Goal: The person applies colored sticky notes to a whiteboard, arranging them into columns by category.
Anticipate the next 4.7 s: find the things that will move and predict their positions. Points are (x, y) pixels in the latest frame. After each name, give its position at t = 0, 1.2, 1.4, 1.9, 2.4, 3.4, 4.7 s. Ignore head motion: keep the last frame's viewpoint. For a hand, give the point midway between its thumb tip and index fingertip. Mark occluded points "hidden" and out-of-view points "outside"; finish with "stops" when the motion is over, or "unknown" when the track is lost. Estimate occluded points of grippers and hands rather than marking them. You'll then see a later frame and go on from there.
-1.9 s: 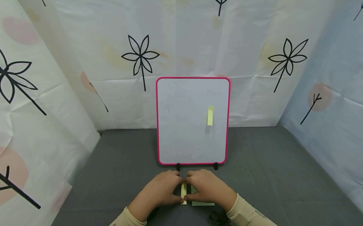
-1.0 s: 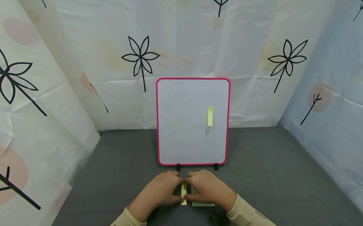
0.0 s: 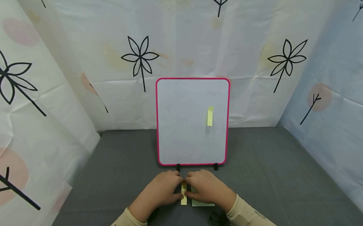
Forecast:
narrow yellow sticky note: (184, 190) (184, 187) (184, 186) (184, 185) (185, 183) (188, 179) (189, 177)
left hand: (182, 194) (181, 192) (180, 192) (181, 192) (179, 190) (184, 201) (183, 204)
right hand: (185, 194) (188, 190) (187, 189) (185, 189) (189, 183) (190, 182) (191, 179)

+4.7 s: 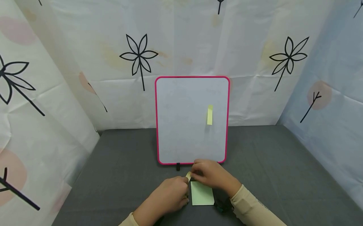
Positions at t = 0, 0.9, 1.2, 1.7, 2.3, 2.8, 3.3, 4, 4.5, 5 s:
narrow yellow sticky note: (189, 176) (190, 173) (193, 166) (204, 154) (216, 136) (214, 133) (211, 135) (210, 139) stops
left hand: (183, 203) (184, 205) (185, 204) (186, 205) (186, 204) (186, 204) (186, 204) (189, 201) (201, 166) (206, 140)
right hand: (191, 178) (195, 172) (198, 167) (211, 155) (223, 140) (222, 137) (218, 140) (214, 150) (211, 153) (212, 153)

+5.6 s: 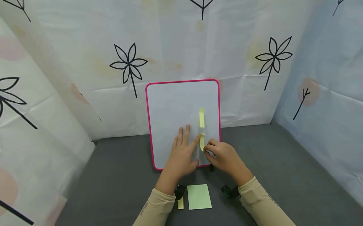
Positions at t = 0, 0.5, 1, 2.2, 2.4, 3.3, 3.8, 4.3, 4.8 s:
right hand: (204, 153) (204, 154) (203, 153) (206, 146) stops

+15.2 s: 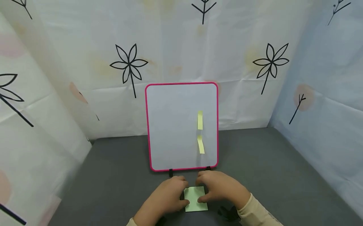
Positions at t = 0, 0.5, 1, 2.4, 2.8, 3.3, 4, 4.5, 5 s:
square green sticky note: (196, 198) (195, 198) (195, 198) (196, 196) (196, 196) (196, 194) (195, 192) stops
left hand: (188, 199) (189, 204) (187, 209) (185, 206) (185, 202) (185, 199) (184, 196) (187, 197) (188, 197)

